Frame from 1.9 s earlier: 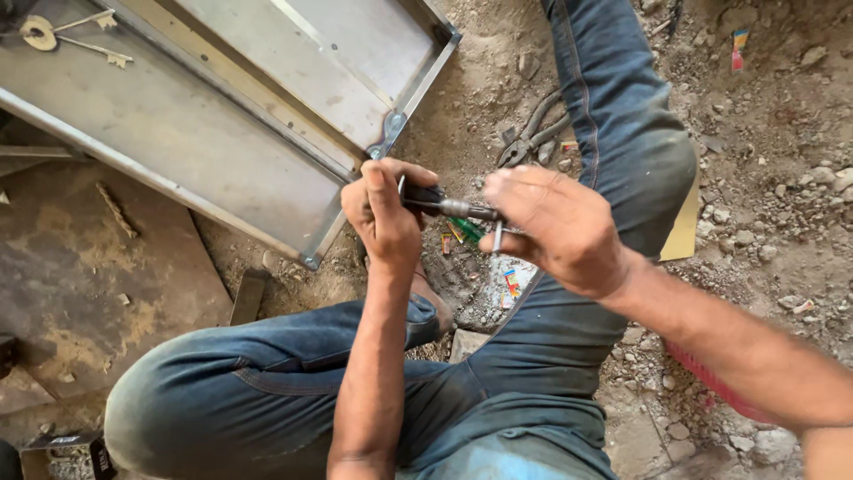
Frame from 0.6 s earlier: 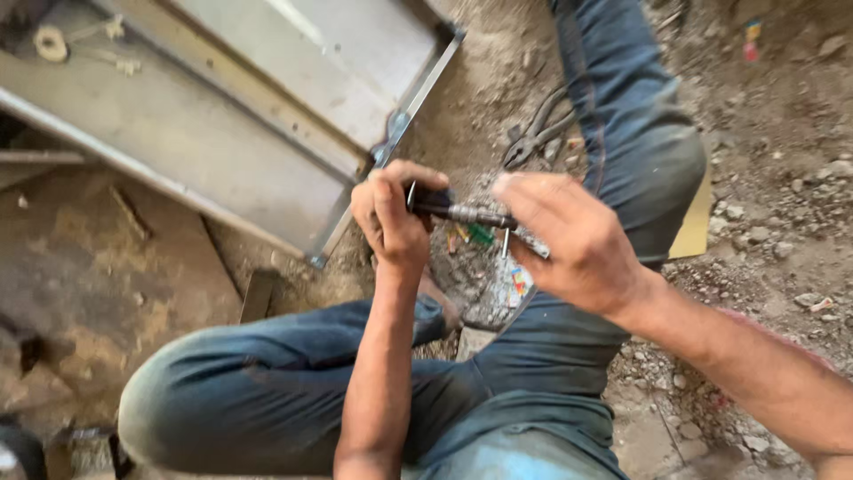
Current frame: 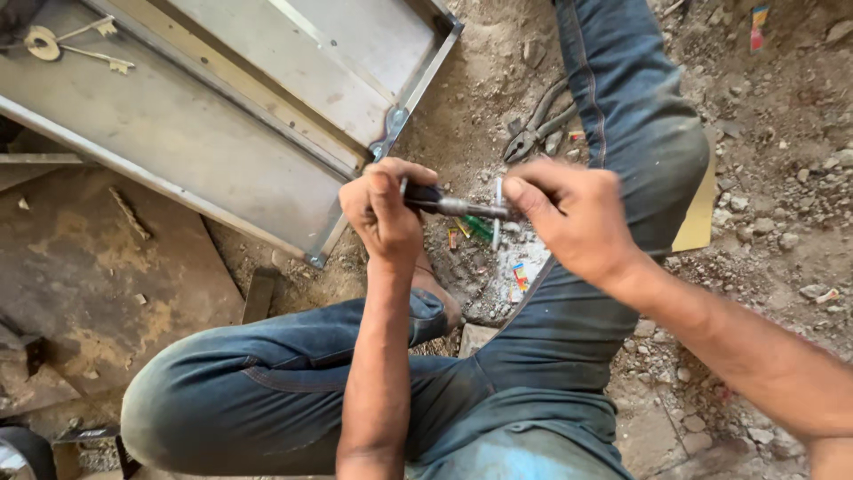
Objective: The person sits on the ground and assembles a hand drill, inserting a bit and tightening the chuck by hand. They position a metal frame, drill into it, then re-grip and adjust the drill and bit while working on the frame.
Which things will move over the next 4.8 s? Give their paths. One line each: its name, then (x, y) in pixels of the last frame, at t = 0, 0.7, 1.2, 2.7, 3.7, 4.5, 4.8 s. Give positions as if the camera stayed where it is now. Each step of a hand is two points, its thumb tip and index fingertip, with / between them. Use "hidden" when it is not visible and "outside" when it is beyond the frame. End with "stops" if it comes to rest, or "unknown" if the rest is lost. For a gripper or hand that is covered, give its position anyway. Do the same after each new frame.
steel T-handle tap wrench (hand drill): (467, 208) (472, 212) (482, 247) (487, 208) (495, 216) (501, 212) (488, 201)
dark metal handle piece: (420, 196) (427, 195) (444, 215) (450, 209) (461, 216) (471, 219) (455, 213)
left hand: (382, 171)/(429, 176) (388, 167)/(434, 179) (416, 185)/(444, 194) (421, 144)/(456, 191) (443, 150)/(468, 201) (459, 162)/(479, 206) (429, 151)/(463, 194)
right hand: (502, 205)/(502, 196) (503, 209)/(504, 197) (511, 226)/(485, 256) (491, 230)/(510, 187) (505, 237)/(502, 207) (525, 224)/(507, 205) (521, 183)/(512, 155)

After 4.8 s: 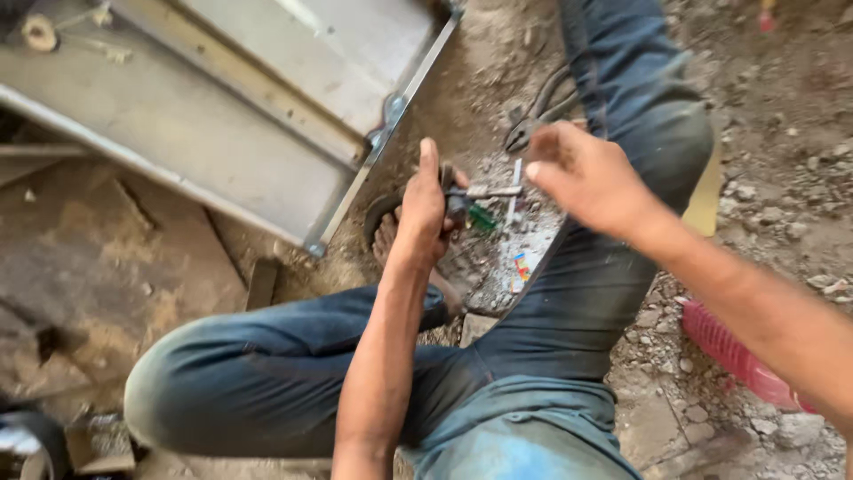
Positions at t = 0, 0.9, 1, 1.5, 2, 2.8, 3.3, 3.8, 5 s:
steel T-handle tap wrench (hand drill): (488, 192) (454, 155) (463, 154) (469, 162) (482, 158) (491, 151) stops
dark metal handle piece: (454, 204) (413, 177) (422, 174) (432, 180) (445, 176) (452, 171) stops
left hand: (428, 142)/(463, 185) (380, 106)/(417, 153) (381, 106)/(418, 153) (392, 117)/(428, 159) (406, 109)/(444, 153) (414, 107)/(452, 149) (407, 106)/(447, 149) stops
right hand: (520, 173)/(511, 144) (504, 138)/(501, 139) (500, 141)/(489, 131) (496, 157)/(485, 145) (513, 167)/(508, 145) (519, 156)/(512, 149) (521, 157)/(516, 139) (529, 156)/(526, 145) (521, 154)/(516, 148)

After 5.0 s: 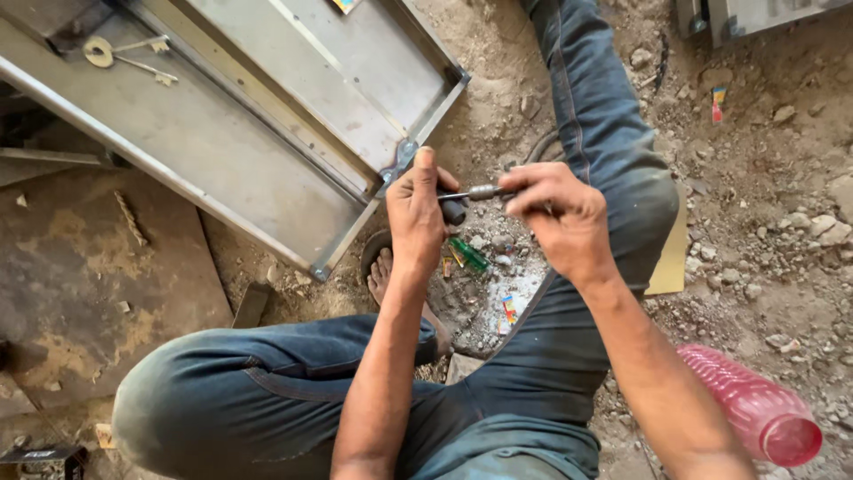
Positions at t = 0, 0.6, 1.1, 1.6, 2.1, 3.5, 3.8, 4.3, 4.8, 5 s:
steel T-handle tap wrench (hand drill): (492, 192) (493, 196) (487, 194) (493, 194) (492, 191) (497, 200) (502, 195) (500, 201) (500, 237) (494, 241)
dark metal handle piece: (450, 208) (453, 210) (444, 208) (449, 209) (447, 209) (451, 212) (457, 208) (460, 201) (480, 211) (481, 209)
left hand: (420, 153)/(451, 188) (423, 154)/(453, 191) (415, 154)/(447, 189) (419, 153)/(449, 189) (419, 154)/(450, 190) (433, 163)/(454, 196) (433, 157)/(458, 190) (456, 161)/(460, 182) (507, 207)/(489, 205) (508, 201)/(487, 202)
right hand: (518, 200)/(513, 194) (526, 192)/(514, 189) (525, 192)/(519, 187) (532, 192)/(519, 185) (528, 196)/(523, 186) (543, 191)/(526, 199) (523, 204)/(525, 180) (527, 216)/(528, 206) (499, 255)/(490, 244) (497, 255)/(489, 250)

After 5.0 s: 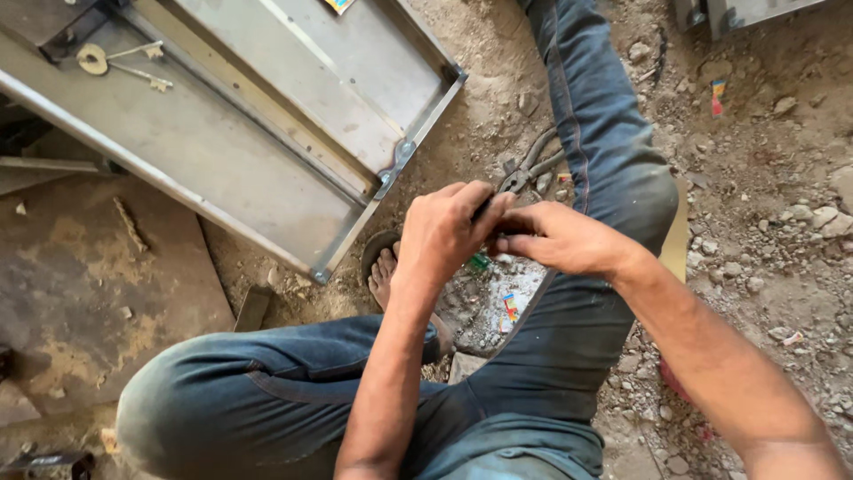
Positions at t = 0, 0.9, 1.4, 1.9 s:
steel T-handle tap wrench (hand drill): (494, 240) (480, 229) (492, 244) hidden
dark metal handle piece: (481, 208) (464, 208) (455, 206) (464, 208)
left hand: (508, 199)/(487, 201) (486, 190)/(470, 187) stops
right hand: (497, 253)/(489, 249) (479, 250)/(471, 239) (473, 255)/(468, 251) (483, 254)/(494, 234)

